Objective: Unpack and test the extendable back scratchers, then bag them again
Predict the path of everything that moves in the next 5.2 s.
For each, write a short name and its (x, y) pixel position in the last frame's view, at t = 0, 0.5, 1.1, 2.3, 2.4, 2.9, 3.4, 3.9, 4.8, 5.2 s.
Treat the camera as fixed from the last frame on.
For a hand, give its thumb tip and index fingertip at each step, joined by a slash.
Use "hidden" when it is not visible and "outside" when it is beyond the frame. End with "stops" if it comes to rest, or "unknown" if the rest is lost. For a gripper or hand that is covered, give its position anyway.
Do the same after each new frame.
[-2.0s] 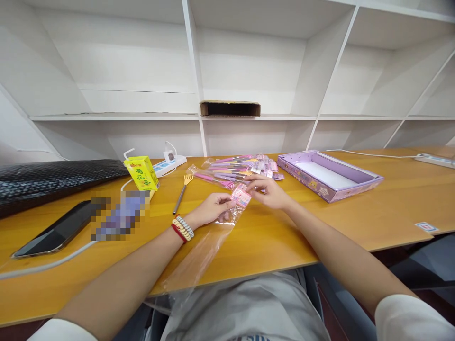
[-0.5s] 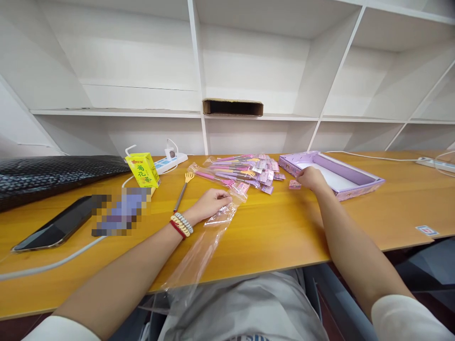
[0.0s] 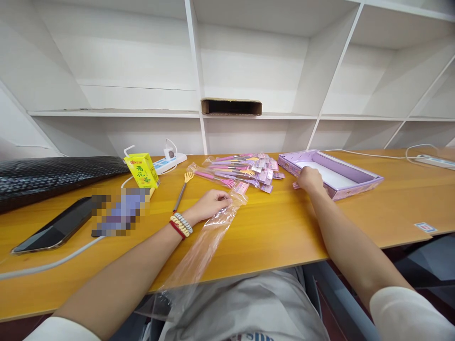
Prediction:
empty clear plastic sleeve: (201, 248) (201, 249) (204, 248) (309, 161) (307, 161) (315, 166) (318, 169) stops
clear plastic sleeve with pink label: (215, 179) (215, 179) (215, 179) (215, 179) (215, 179) (215, 179) (218, 178) (226, 187) (244, 203) (247, 201)
pink extendable back scratcher: (214, 178) (214, 178) (214, 178) (214, 178) (214, 178) (214, 178) (216, 178) (224, 186) (242, 201) (244, 199)
pink handle grip: (205, 175) (205, 175) (205, 175) (205, 175) (205, 175) (205, 175) (205, 175) (213, 180) (229, 191) (228, 193)
left hand: (234, 201)/(230, 208) (235, 201)/(233, 207) (239, 204)/(236, 209) (223, 184)/(226, 193) (228, 189)/(228, 197) (231, 196)/(228, 203) (234, 207)/(231, 208) (231, 205)/(231, 200) (232, 206)/(239, 201) (215, 193)/(221, 191)
right hand: (298, 181)/(301, 176) (284, 171)/(286, 172) (249, 195)/(248, 189) (308, 162)/(312, 159) (304, 166)/(308, 165) (313, 167)/(326, 161) (255, 187)/(253, 179) (253, 202)/(252, 205) (248, 213)/(249, 203) (257, 208)/(247, 199)

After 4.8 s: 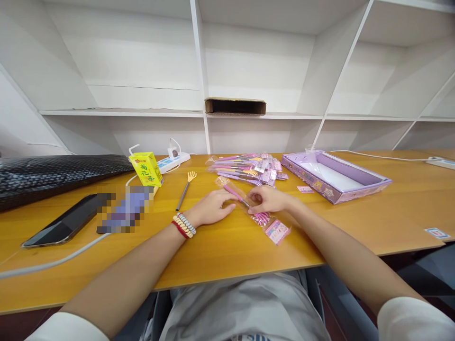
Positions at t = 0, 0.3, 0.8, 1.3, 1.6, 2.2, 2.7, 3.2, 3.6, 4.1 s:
clear plastic sleeve with pink label: (247, 204) (250, 201) (248, 195) (249, 196) (249, 196) (249, 197) (249, 197) (249, 190) (252, 191) (254, 193)
pink extendable back scratcher: (245, 202) (247, 199) (246, 195) (246, 196) (246, 197) (244, 197) (245, 197) (229, 182) (205, 162) (234, 178)
pink handle grip: (232, 191) (231, 192) (230, 193) (229, 196) (230, 197) (226, 197) (227, 196) (209, 175) (181, 163) (212, 175)
left hand: (235, 206)/(242, 201) (218, 193)/(223, 191) (213, 192)/(217, 193) (220, 196)/(221, 196) (223, 198)/(225, 196) (215, 196)/(215, 198) (220, 198)/(220, 196) (201, 172)/(201, 174) (173, 162)/(173, 165) (207, 171)/(204, 175)
right hand: (251, 213)/(251, 203) (260, 209)/(249, 199) (265, 199)/(261, 198) (265, 199)/(260, 200) (265, 197)/(259, 199) (264, 199)/(258, 197) (263, 200)/(259, 197) (266, 199)/(263, 195) (264, 198)/(263, 194) (255, 189)/(256, 188)

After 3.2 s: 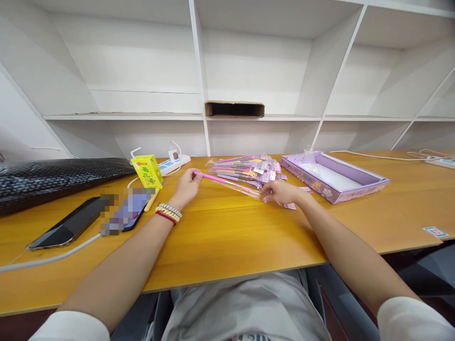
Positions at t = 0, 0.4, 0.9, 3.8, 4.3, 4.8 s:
pink extendable back scratcher: (229, 184) (205, 164) (234, 180) (262, 167) (257, 169) (250, 168)
pink handle grip: (209, 177) (181, 165) (212, 177) (176, 174) (179, 177) (194, 179)
left hand: (201, 174)/(202, 176) (174, 164)/(174, 167) (207, 173)/(204, 176) (166, 168)/(165, 176) (168, 170)/(169, 177) (189, 171)/(186, 180)
right hand: (265, 200)/(263, 196) (263, 199)/(263, 195) (255, 190)/(256, 189) (368, 158)/(358, 157) (355, 158)/(353, 161) (322, 150)/(312, 159)

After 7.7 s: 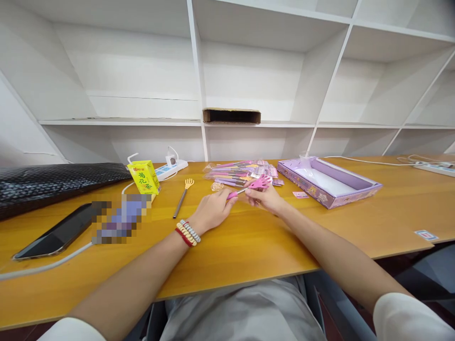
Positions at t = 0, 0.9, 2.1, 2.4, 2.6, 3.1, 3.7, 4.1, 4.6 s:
pink extendable back scratcher: (245, 189) (255, 181) (245, 176) (250, 174) (257, 172) (259, 169) (270, 170) (273, 172) (271, 168)
pink handle grip: (232, 195) (242, 192) (236, 188) (237, 189) (237, 190) (238, 191) (245, 197) (244, 198) (248, 195)
left hand: (235, 199)/(233, 198) (250, 194)/(248, 182) (239, 194)/(239, 189) (241, 194)/(240, 190) (240, 197)/(237, 197) (240, 197)/(237, 196) (253, 202)/(248, 197) (252, 202)/(242, 204) (250, 200)/(250, 199)
right hand: (246, 192)/(245, 188) (240, 170)/(252, 181) (246, 177)/(245, 177) (254, 169)/(253, 170) (269, 158)/(270, 162) (256, 165)/(254, 169) (245, 178)/(260, 185) (244, 180)/(262, 186) (250, 175)/(261, 181)

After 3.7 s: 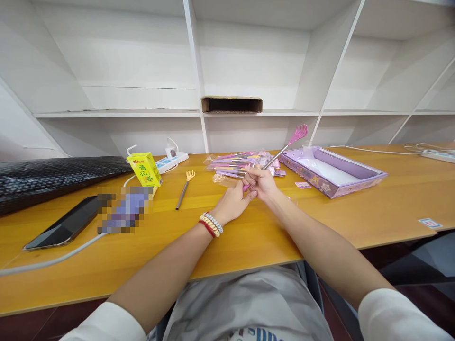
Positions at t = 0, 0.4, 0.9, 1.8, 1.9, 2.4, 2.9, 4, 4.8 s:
pink extendable back scratcher: (272, 160) (275, 162) (273, 158) (280, 155) (281, 156) (283, 160) (285, 159) (283, 158) (289, 153)
left hand: (255, 193)/(249, 188) (254, 193)/(243, 195) (252, 190)/(251, 190) (259, 200)/(257, 184) (261, 200)/(258, 186) (260, 196)/(254, 181) (255, 191)/(245, 183) (257, 192)/(254, 187) (262, 189)/(247, 183)
right hand: (246, 168)/(262, 176) (246, 170)/(263, 176) (251, 166)/(263, 172) (259, 152)/(266, 173) (262, 151)/(267, 173) (257, 155)/(267, 171) (251, 165)/(265, 173) (253, 162)/(268, 171) (254, 156)/(273, 166)

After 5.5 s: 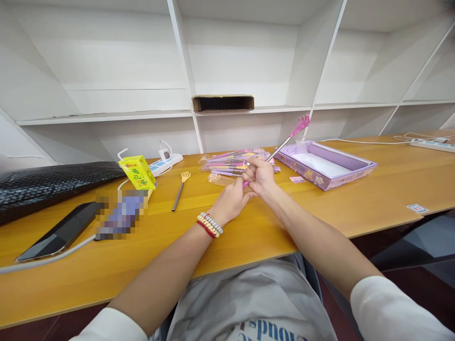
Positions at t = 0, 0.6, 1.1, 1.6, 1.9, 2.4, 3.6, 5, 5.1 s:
pink extendable back scratcher: (273, 154) (273, 154) (271, 156) (273, 153) (273, 154) (293, 140) (261, 171) (257, 177) (257, 177)
pink handle grip: (245, 185) (245, 184) (245, 185) (244, 187) (243, 188) (244, 189) (214, 189) hidden hidden
left hand: (256, 193)/(247, 186) (254, 192)/(239, 190) (253, 194)/(243, 186) (256, 191)/(243, 187) (259, 193)/(245, 199) (265, 188)/(250, 198) (216, 190)/(220, 183) (167, 188)/(157, 190) (167, 188)/(156, 190)
right hand: (246, 159)/(261, 167) (246, 157)/(262, 166) (245, 160)/(259, 169) (248, 157)/(262, 166) (250, 154)/(263, 164) (278, 133)/(289, 151) (259, 160)/(256, 174) (251, 167)/(250, 182) (250, 167)/(250, 183)

